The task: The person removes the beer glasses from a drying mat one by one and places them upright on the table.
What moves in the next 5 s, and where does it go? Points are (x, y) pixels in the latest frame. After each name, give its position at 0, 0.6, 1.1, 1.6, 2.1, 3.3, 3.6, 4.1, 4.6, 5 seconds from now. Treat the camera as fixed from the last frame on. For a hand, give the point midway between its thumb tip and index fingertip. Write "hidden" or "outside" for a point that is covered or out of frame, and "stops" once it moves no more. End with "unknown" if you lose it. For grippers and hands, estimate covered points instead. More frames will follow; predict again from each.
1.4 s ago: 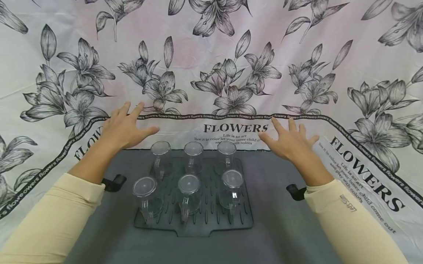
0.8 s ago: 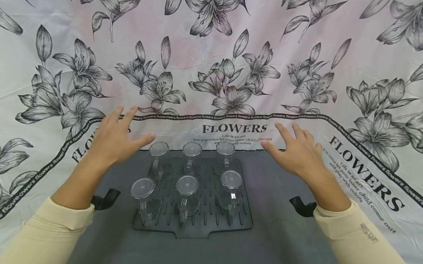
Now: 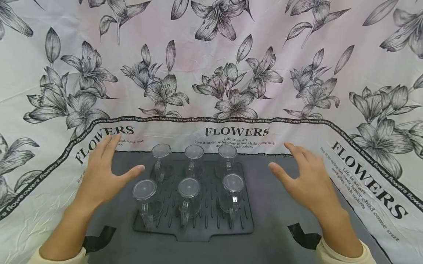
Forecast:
clear beer mug with handle: (232, 194) (232, 194) (232, 194) (232, 194) (232, 194) (232, 194) (232, 194) (231, 193) (233, 191) (240, 185)
left hand: (135, 149) (127, 180) (134, 197) (143, 206) (147, 212) (147, 224) stops
right hand: (280, 152) (278, 167) (271, 176) (264, 183) (255, 191) (238, 202) (236, 207) (235, 209) (242, 205) (251, 199)

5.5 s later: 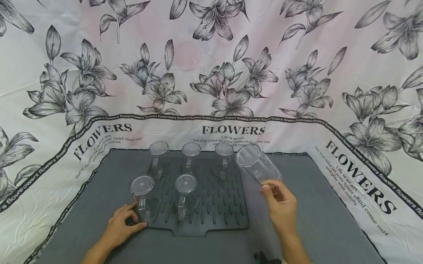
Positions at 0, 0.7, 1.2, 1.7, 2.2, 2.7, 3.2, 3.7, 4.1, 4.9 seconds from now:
clear beer mug with handle: (258, 166) (271, 162) (273, 163) (270, 164) (261, 166) (249, 171) (241, 170) (237, 167) (238, 169) (269, 147)
left hand: (146, 222) (146, 224) (135, 216) (151, 176) (209, 164) (229, 167) (223, 169) (224, 174) (226, 178) (199, 162)
right hand: (265, 185) (273, 184) (271, 189) (269, 190) (261, 196) (254, 204) (261, 191) (258, 187) (265, 186) (277, 170)

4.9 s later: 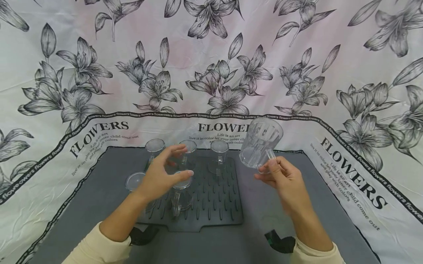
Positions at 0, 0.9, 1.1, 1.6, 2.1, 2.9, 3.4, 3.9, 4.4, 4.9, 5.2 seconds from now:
clear beer mug with handle: (261, 143) (270, 141) (269, 141) (267, 144) (263, 151) (259, 155) (259, 159) stops
left hand: (192, 158) (132, 168) (130, 179) (136, 200) (138, 211) stops
right hand: (269, 165) (276, 157) (275, 158) (272, 159) (267, 162) (262, 166) (263, 168) (267, 168) (274, 164) (262, 167) (253, 170)

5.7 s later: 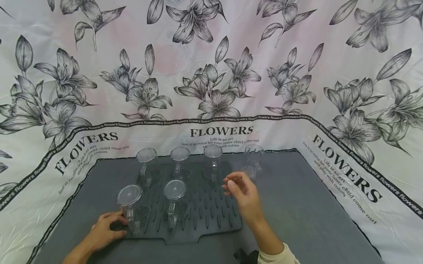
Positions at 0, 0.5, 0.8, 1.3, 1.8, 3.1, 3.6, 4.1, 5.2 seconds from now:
clear beer mug with handle: (177, 199) (177, 199) (177, 199) (177, 199) (177, 199) (176, 199) (179, 197) (192, 187) (220, 167)
right hand: (230, 180) (210, 190) (201, 196) (191, 205) (185, 210) (169, 219) (177, 216) (192, 207) (224, 189)

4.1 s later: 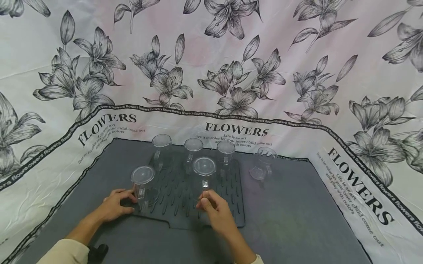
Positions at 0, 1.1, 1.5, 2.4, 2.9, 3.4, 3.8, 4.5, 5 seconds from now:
clear beer mug with handle: (204, 179) (237, 164) (242, 159) (248, 162) (251, 162) (253, 163) (251, 164) (246, 165) (242, 170)
left hand: (141, 206) (140, 207) (141, 207) (141, 208) (137, 196) (140, 165) (159, 155) (214, 154) (224, 160)
right hand: (204, 198) (238, 185) (248, 177) (254, 177) (252, 182) (253, 185) (251, 188) (247, 192) (245, 193)

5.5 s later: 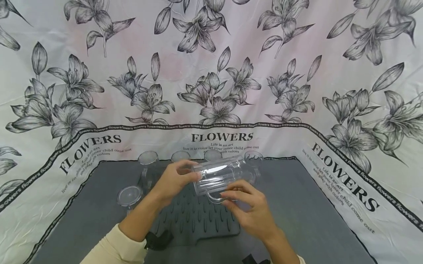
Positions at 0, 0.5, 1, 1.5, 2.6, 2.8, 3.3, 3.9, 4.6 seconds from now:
clear beer mug with handle: (221, 175) (216, 167) (218, 167) (220, 169) (260, 149) (266, 146) (282, 145) (285, 148) (286, 150)
left hand: (204, 169) (199, 164) (205, 175) (207, 179) (159, 170) (149, 175) (129, 192) (123, 211) (131, 223)
right hand: (225, 198) (235, 187) (241, 180) (242, 184) (272, 168) (279, 164) (291, 163) stops

